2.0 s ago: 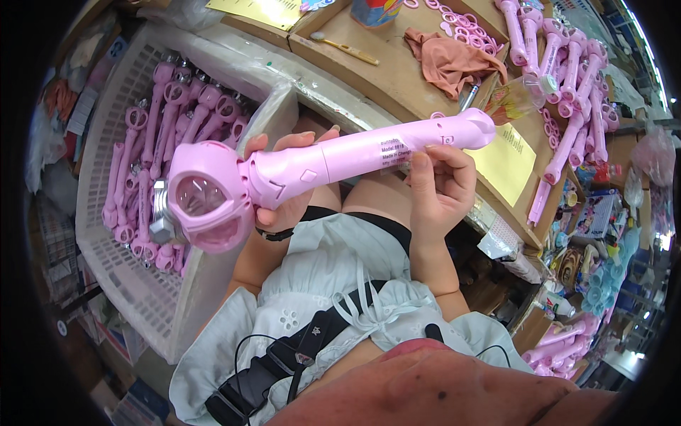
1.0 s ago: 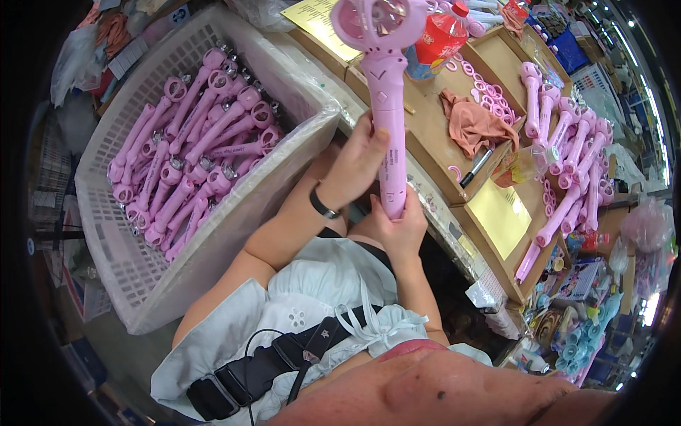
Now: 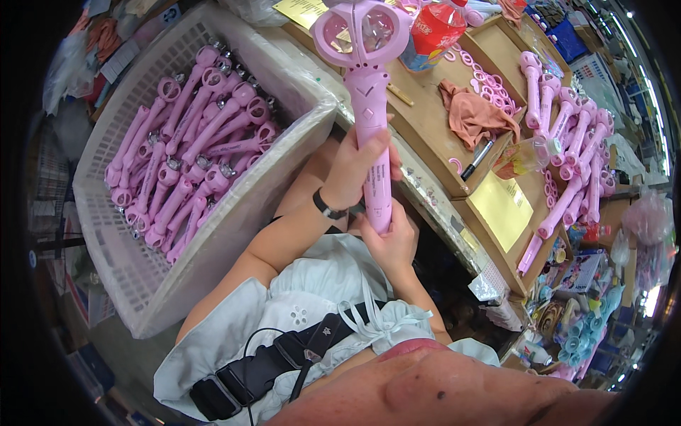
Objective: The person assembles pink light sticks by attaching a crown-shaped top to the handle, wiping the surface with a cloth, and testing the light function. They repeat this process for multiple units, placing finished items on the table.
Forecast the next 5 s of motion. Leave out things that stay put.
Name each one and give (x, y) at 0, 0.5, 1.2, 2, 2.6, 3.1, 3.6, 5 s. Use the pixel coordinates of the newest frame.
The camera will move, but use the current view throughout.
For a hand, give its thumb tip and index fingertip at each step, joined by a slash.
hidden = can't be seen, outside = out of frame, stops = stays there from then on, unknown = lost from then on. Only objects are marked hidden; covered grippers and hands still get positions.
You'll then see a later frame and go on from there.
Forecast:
pink crown-topped light stick: (370, 115) (366, 129) (644, 134) (633, 172) (596, 173) stops
pink crown-topped light stick: (219, 119) (219, 119) (219, 119) (219, 119) (219, 119) (229, 122) (188, 138) (412, 138)
salmon-colored cloth: (475, 115) (475, 115) (475, 115) (475, 115) (475, 115) (475, 115) (474, 107) (371, 186)
left hand: (385, 137)/(387, 128) (357, 113)/(384, 111) (317, 151)/(326, 148) (311, 172)/(318, 171) (198, 161)/(209, 159) (206, 159)/(200, 150) (169, 184)/(174, 172) (336, 186)/(368, 209)
right hand: (361, 216)/(383, 196) (357, 231)/(371, 212) (577, 135)/(573, 136) (588, 167)/(590, 175) (594, 203)/(597, 202) (589, 205)/(594, 194) (464, 110)/(472, 110) (352, 192)/(358, 171)

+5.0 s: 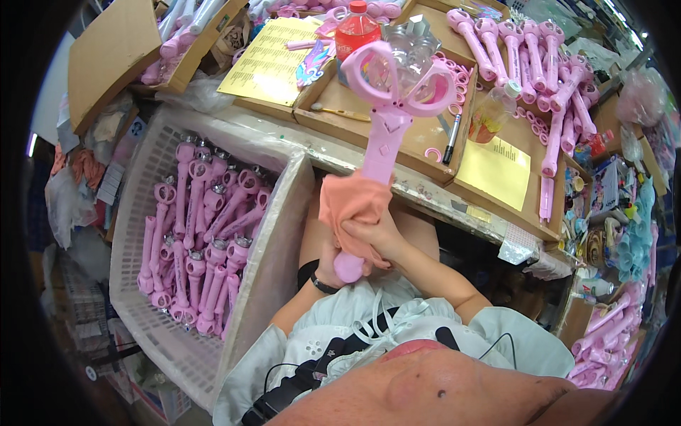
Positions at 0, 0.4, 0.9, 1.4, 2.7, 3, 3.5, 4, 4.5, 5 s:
pink crown-topped light stick: (383, 149) (317, 190) (305, 195) (305, 197) (349, 243) (357, 228) (350, 244) (346, 231) (352, 237) (339, 225)
salmon-colored cloth: (354, 211) (362, 240) (395, 264) (385, 267) (384, 149) (398, 155) (400, 159) (403, 182) (407, 195) (386, 197)
left hand: (334, 221)/(371, 229) (264, 201)/(294, 156) (216, 198)/(259, 148) (226, 190)/(270, 160) (344, 219)/(371, 214) (375, 245)/(326, 191) (341, 244)/(370, 201) (353, 207)/(340, 173) (338, 206)/(352, 184) (346, 205)/(322, 168)
right hand: (342, 222)/(341, 202) (356, 253)/(360, 218) (410, 244)/(382, 240) (368, 272)/(382, 235) (384, 167)/(359, 138) (384, 174)/(358, 148) (411, 173)/(377, 139) (370, 183)/(369, 177) (402, 183)/(383, 173) (350, 201)/(360, 176)

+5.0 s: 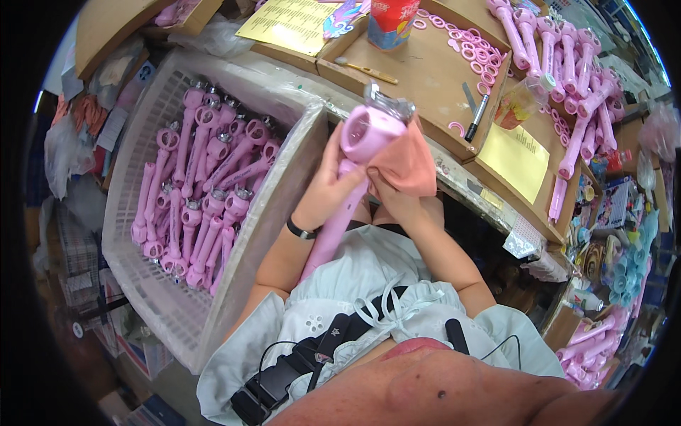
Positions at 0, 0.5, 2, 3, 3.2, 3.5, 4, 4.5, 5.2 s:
pink crown-topped light stick: (349, 186) (335, 178) (342, 147) (349, 163) (360, 170) (357, 172) (366, 147) (357, 157) (381, 164)
salmon-colored cloth: (408, 163) (444, 67) (435, 83) stops
left hand: (362, 165)/(341, 123) (328, 138)/(331, 115) (354, 123)/(328, 92) (302, 163)/(355, 119) (323, 172)/(370, 128) (323, 172)/(358, 128) (359, 137)/(368, 111) (328, 122)/(353, 104) (328, 110)/(307, 93)
right hand: (366, 162)/(381, 138) (439, 65)/(486, 44) (342, 234)/(340, 196) (373, 235)/(376, 203) (379, 199)/(394, 157) (364, 182)/(362, 151) (373, 230)/(380, 204) (378, 242)/(377, 220) (429, 246)/(400, 243)

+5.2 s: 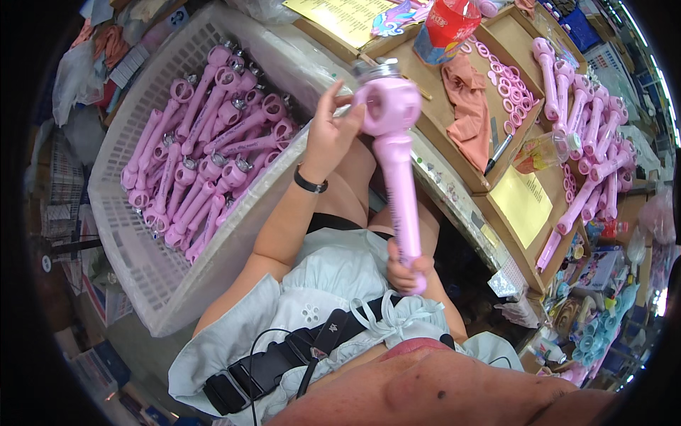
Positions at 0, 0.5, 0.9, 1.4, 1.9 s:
pink crown-topped light stick: (397, 176) (392, 169) (396, 167) (370, 191) (357, 191)
left hand: (360, 108)/(342, 84) (344, 121)/(399, 122) (358, 137)/(403, 134) (333, 155)/(374, 134) (316, 156)/(352, 132)
right hand: (423, 267)/(395, 257) (419, 244)/(386, 246) (393, 243)/(395, 221) (522, 221)/(512, 230) (532, 195)/(542, 187)

